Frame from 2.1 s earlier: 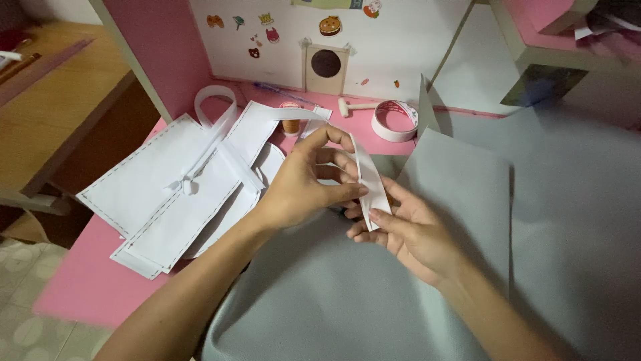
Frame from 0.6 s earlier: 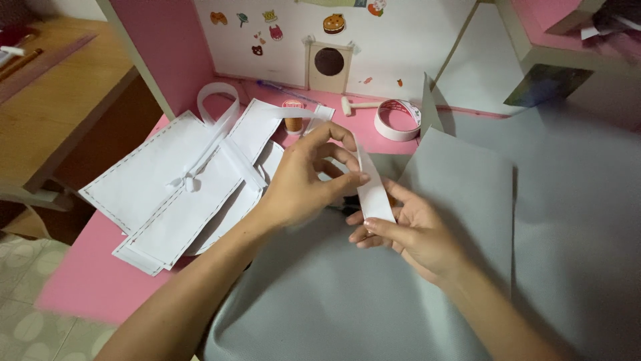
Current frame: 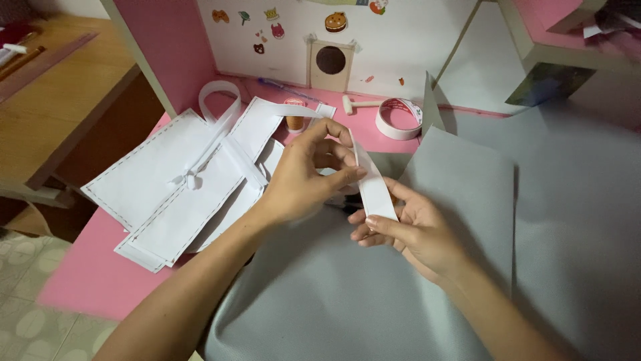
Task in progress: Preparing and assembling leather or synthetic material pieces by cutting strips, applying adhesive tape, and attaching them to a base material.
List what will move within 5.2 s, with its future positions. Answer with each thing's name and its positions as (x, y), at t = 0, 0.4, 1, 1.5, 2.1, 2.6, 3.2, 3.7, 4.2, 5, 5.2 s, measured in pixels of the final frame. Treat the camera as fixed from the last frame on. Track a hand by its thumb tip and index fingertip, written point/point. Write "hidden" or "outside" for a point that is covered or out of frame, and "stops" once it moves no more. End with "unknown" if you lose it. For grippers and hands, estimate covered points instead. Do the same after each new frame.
long white paper strip: (359, 153) (358, 153) (360, 150) (357, 150) (355, 148) (342, 150) (336, 150) (333, 201) (320, 195) stops
orange and black scissors: (354, 204) (354, 204) (354, 204) (354, 204) (354, 204) (354, 204) (354, 204) (382, 195) (477, 141) (414, 179) (407, 182)
roll of white tape: (399, 119) (399, 119) (399, 119) (399, 119) (399, 119) (399, 119) (399, 119) (399, 119) (403, 118) (364, 193) (365, 188)
left hand: (361, 172)/(354, 146) (359, 174)/(353, 149) (362, 168)/(356, 154) (354, 160)/(351, 157) (354, 161)/(348, 161) (364, 178)/(336, 153) (332, 146)/(345, 128) (335, 213)/(342, 178) (383, 149)/(403, 129) (342, 171)/(348, 147) (356, 185)/(365, 158)
right hand: (366, 220)/(365, 182) (366, 220)/(363, 185) (366, 211)/(365, 213) (364, 214)/(362, 216) (364, 214)/(362, 217) (356, 220)/(359, 222) (371, 208)/(369, 212) (406, 217)/(390, 185) (454, 164)/(476, 135) (382, 214)/(400, 170) (378, 215)/(396, 176)

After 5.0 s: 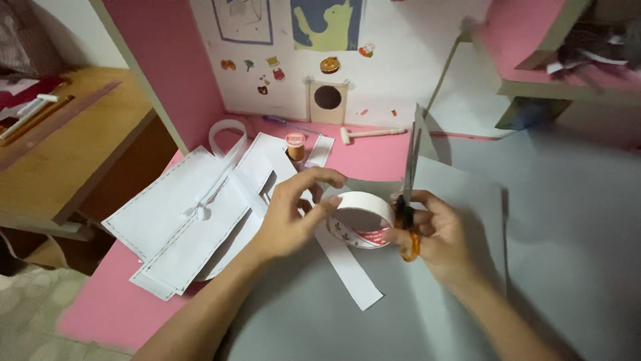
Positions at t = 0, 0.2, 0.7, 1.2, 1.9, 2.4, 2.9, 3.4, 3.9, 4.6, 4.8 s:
orange and black scissors: (406, 204) (400, 207) (406, 203) (402, 204) (403, 202) (410, 198) (420, 191) (424, 191) (410, 196) (402, 197) (424, 192)
roll of white tape: (361, 219) (359, 214) (385, 236) (384, 234) (385, 234) (390, 231) (394, 225) (393, 236) (391, 243) (367, 231) (340, 204)
left hand: (338, 199)/(343, 177) (349, 212)/(357, 187) (376, 249)/(384, 224) (371, 252)/(372, 233) (368, 248)/(371, 230) (368, 241)/(375, 234) (376, 259)/(400, 260) (385, 260)/(374, 200) (386, 273)/(387, 229) (373, 248)/(374, 199) (350, 220)/(345, 180)
right hand: (379, 238)/(394, 196) (376, 239)/(391, 201) (394, 225)/(401, 194) (392, 227)/(398, 193) (392, 225)/(399, 190) (398, 224)/(403, 194) (401, 222)/(409, 189) (408, 219)/(409, 189) (404, 219)/(397, 194) (395, 226)/(395, 195) (425, 225)/(424, 177)

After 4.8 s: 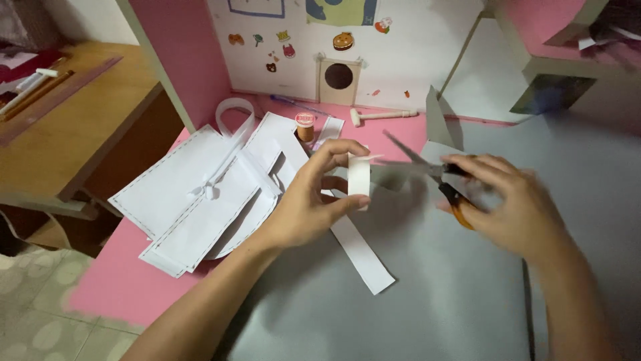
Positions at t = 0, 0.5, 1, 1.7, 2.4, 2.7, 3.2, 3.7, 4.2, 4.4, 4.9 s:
long white paper strip: (335, 219) (335, 219) (335, 219) (354, 254) (364, 257) stops
orange and black scissors: (441, 173) (430, 201) (427, 184) (374, 229) (388, 210) (376, 217) (380, 214) (378, 215) (378, 217) (378, 217) (382, 205)
roll of white tape: (359, 183) (360, 202) (346, 177) (277, 158) (254, 159) stops
short piece of white tape: hidden (372, 178) (314, 103) (286, 103) (341, 153) (357, 166) (363, 173) (360, 170) (360, 171) (359, 171) (320, 185)
left hand: (366, 200)/(363, 158) (366, 218)/(377, 178) (339, 167)/(309, 109) (287, 155)/(277, 106) (339, 162)/(319, 122) (355, 174)/(334, 146) (360, 182)/(335, 154) (357, 178)/(332, 153) (358, 178)/(332, 156) (358, 178)/(332, 157) (328, 164)/(329, 150)
right hand: (441, 208)/(442, 158) (449, 210)/(426, 191) (419, 212)/(425, 182) (356, 284)/(372, 216) (373, 241)/(371, 212) (362, 248)/(360, 229) (362, 245)/(366, 229) (358, 243)/(371, 235) (354, 243)/(371, 239) (355, 245)/(374, 240) (364, 232)/(390, 213)

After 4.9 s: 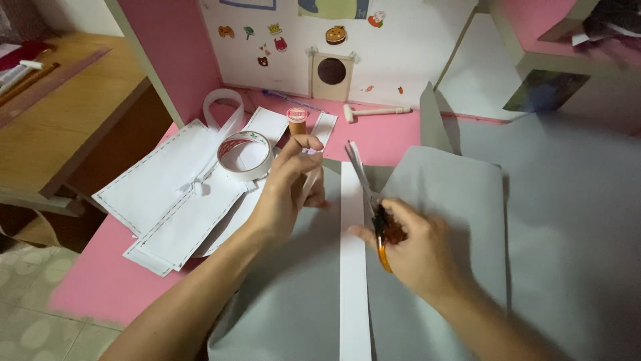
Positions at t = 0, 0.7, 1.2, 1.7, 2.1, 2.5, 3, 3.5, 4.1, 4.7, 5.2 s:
orange and black scissors: (375, 204) (395, 203) (419, 181) (393, 202) (389, 205) (389, 204) (388, 205) (386, 206) (398, 197) (384, 198) (388, 198)
short piece of white tape: (311, 183) (319, 121) (384, 190) (378, 188) (374, 189) (374, 186) (369, 182) (358, 162) (342, 134) (371, 148) (374, 154)
thin sliver of white tape: (357, 160) (355, 169) (371, 242) (370, 242) (368, 234) hidden hidden hidden hidden hidden hidden
left hand: (318, 161)/(320, 146) (340, 166)/(336, 166) (365, 242)/(368, 221) (375, 246)/(363, 225) (366, 240)/(378, 202) (371, 227)/(381, 197) (376, 221)/(373, 209) (377, 222)/(372, 178) (341, 135)/(337, 135) (366, 145)/(366, 150) (373, 152)/(372, 155)
right hand: (356, 231)/(383, 211) (408, 218)/(392, 188) (383, 228)/(426, 160) (374, 251)/(396, 194) (373, 251)/(391, 196) (374, 255)/(391, 197) (375, 253)/(389, 197) (370, 253)/(389, 196) (373, 234)/(393, 184) (370, 231)/(371, 202) (373, 224)/(374, 201)

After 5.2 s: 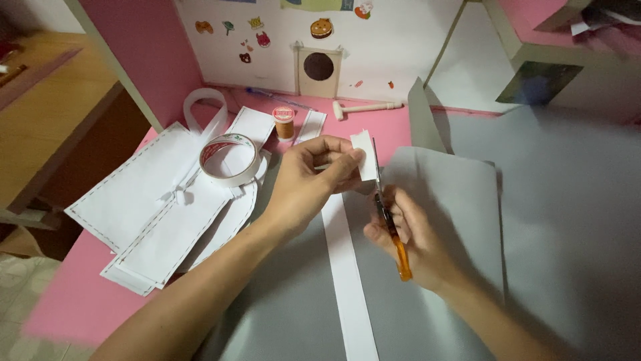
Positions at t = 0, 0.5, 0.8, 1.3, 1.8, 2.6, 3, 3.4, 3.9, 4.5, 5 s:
orange and black scissors: (381, 200) (378, 201) (379, 202) (390, 203) (381, 198) (394, 201) (377, 207) (372, 214) (378, 202) (370, 202) (370, 202)
short piece of white tape: (365, 155) (361, 155) (362, 155) (364, 157) (318, 73) (351, 97) (366, 178) (373, 178) (374, 174) (369, 175) hidden
thin sliver of white tape: hidden hidden hidden (381, 144) (361, 162) (356, 177) (348, 210) (341, 237) (339, 241) (337, 232) hidden
left hand: (362, 154)/(362, 157) (360, 153)/(359, 154) (359, 154)/(359, 155) (358, 156)/(358, 160) (344, 149)/(317, 84) (343, 165)/(344, 106) (325, 211)/(362, 162) (340, 231)/(368, 174) (345, 237)/(363, 183) (329, 225)/(349, 190) (325, 211)/(351, 180)
right hand: (366, 228)/(366, 203) (361, 226)/(369, 213) (363, 225)/(369, 213) (367, 220)/(383, 203) (373, 229)/(390, 193) (380, 219)/(403, 186) (350, 270)/(388, 191) (349, 282)/(378, 199) (357, 244)/(387, 192) (340, 252)/(381, 192) (343, 252)/(380, 192)

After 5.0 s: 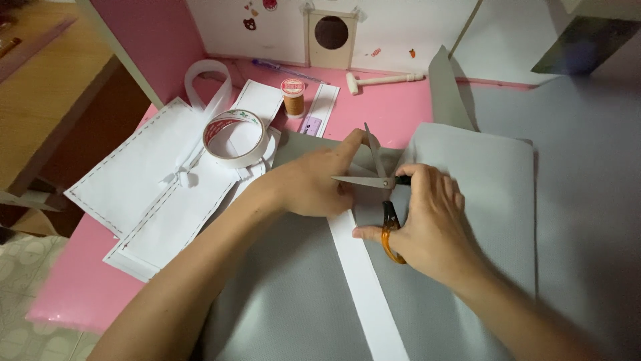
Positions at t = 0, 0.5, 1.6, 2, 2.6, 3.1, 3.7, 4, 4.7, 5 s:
orange and black scissors: (389, 186) (388, 186) (388, 186) (390, 186) (411, 183) (405, 186) (407, 190) (404, 190) (404, 192) (408, 189)
short piece of white tape: hidden hidden hidden hidden (367, 105) (393, 128) (397, 137) (395, 134) (394, 136) (388, 135)
left hand: (341, 196)/(370, 161) (341, 196)/(363, 147) (351, 221)/(370, 139) (328, 178)/(362, 126) (364, 108)/(353, 109) (387, 133)/(380, 122) (394, 144)/(370, 88) (391, 141)/(366, 89) (392, 141)/(366, 92) (386, 141)/(363, 100)
right hand: (358, 239)/(401, 175) (356, 238)/(400, 177) (357, 239)/(401, 177) (359, 237)/(400, 180) (389, 204)/(392, 188) (379, 221)/(386, 197) (379, 224)/(390, 204) (375, 218)/(391, 201) (391, 216)/(401, 214) (377, 213)/(408, 202)

